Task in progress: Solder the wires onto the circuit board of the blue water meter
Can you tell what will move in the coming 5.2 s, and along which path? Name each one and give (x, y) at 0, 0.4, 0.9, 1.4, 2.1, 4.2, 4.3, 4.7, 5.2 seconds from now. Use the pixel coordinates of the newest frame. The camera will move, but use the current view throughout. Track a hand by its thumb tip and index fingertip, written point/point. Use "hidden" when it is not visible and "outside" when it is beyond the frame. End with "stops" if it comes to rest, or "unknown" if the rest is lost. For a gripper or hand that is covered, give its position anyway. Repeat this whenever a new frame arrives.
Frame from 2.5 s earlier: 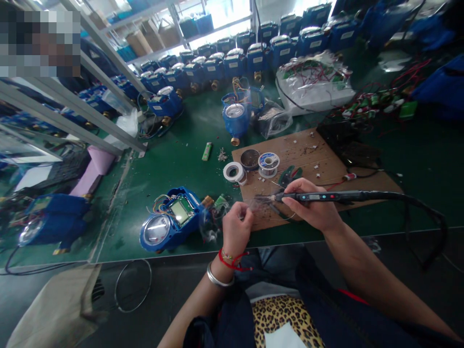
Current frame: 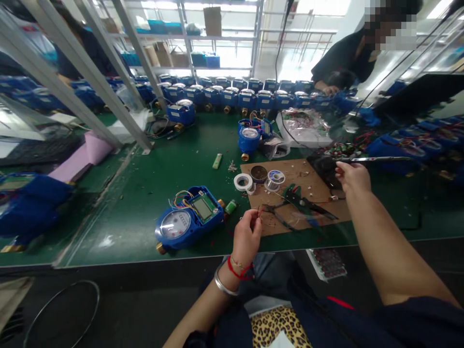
green and black wire stripper: (302, 202) (302, 202) (302, 202) (302, 202) (302, 202) hidden hidden (171, 216) (167, 217)
thin red wire: (260, 210) (258, 210) (260, 211) (263, 214) (247, 243) stops
left hand: (260, 219)/(261, 214) (259, 218)/(260, 215) (260, 220)/(262, 216) (258, 238)/(257, 218) (165, 206)/(167, 206) (171, 207)/(177, 206) stops

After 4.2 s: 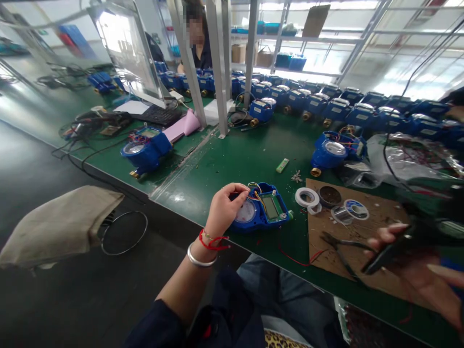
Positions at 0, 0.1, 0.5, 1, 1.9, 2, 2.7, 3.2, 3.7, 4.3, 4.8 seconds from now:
green and black wire stripper: hidden hidden (269, 204) (265, 203) (264, 203) (264, 202) (264, 203) (267, 203) (290, 203) (312, 224) (311, 200)
left hand: (247, 192)/(250, 193) (247, 193)/(250, 194) (247, 193)/(250, 194) (247, 194)/(249, 195) (247, 195)/(252, 196) (247, 195)/(251, 196) (247, 195)/(251, 196) (247, 195)/(250, 197) (245, 192)/(249, 192) (237, 197)/(242, 190) (256, 225)/(244, 206)

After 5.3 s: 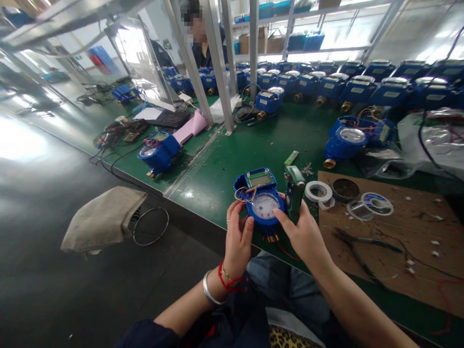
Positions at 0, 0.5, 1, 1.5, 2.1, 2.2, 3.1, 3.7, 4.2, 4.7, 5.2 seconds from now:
green and black wire stripper: (294, 196) (297, 179) (296, 181) (287, 194) (272, 215) (272, 215) (270, 216) (268, 218) (313, 216) (312, 206) (310, 200)
blue water meter with open circuit board: (262, 199) (261, 194) (257, 194) (245, 191) stops
left hand: (252, 218)/(246, 203) (252, 225)/(248, 209) (239, 201)/(242, 196) (241, 196)/(243, 195) (239, 196)/(242, 197) (239, 196)/(242, 198) (239, 198)/(241, 199) (241, 197)/(242, 198) (240, 196)/(242, 196) (238, 197)/(239, 198) (235, 210)/(229, 199)
right hand: (277, 209)/(283, 195) (282, 194)/(283, 185) (281, 197)/(282, 187) unknown

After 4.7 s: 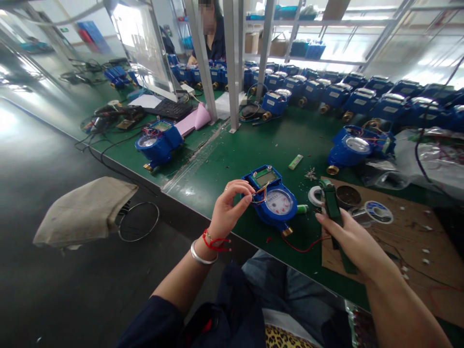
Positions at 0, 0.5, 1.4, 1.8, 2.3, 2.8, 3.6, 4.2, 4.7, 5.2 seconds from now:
green and black wire stripper: (319, 210) (315, 204) (316, 177) stops
blue water meter with open circuit board: (272, 195) (272, 195) (273, 195) (272, 201) (279, 206) (276, 205) stops
small black heat-shrink sleeve: hidden hidden hidden hidden hidden hidden hidden hidden (304, 173) (261, 182)
left hand: (251, 197)/(251, 198) (243, 211)/(235, 198) (269, 209)/(261, 197) (260, 203)/(263, 195) (265, 197)/(269, 198) (259, 191)/(262, 188) (229, 197)/(232, 194) (226, 199)/(232, 197) (229, 198)/(230, 191) (256, 183)/(254, 183)

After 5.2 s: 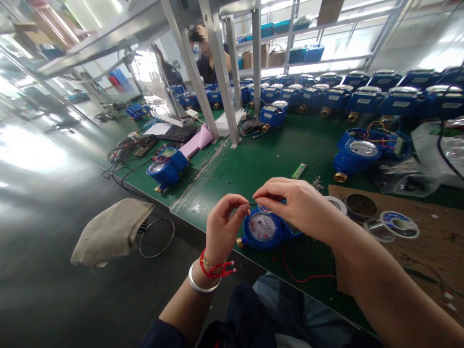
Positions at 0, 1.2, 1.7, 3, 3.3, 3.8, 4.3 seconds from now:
small black heat-shrink sleeve: (253, 203) (262, 193) (260, 194) (263, 193) (265, 194) (265, 196) hidden
left hand: (248, 205)/(247, 204) (253, 198)/(250, 196) (254, 198)/(252, 197) (262, 197)/(261, 186) (262, 198)/(264, 182) (263, 196)/(264, 198) (258, 195)/(260, 193)
right hand: (260, 198)/(256, 201) (265, 193)/(267, 196) (265, 193)/(265, 195) (272, 194)/(261, 189) (271, 195)/(265, 196) (269, 196)/(268, 197) (273, 197)/(269, 195)

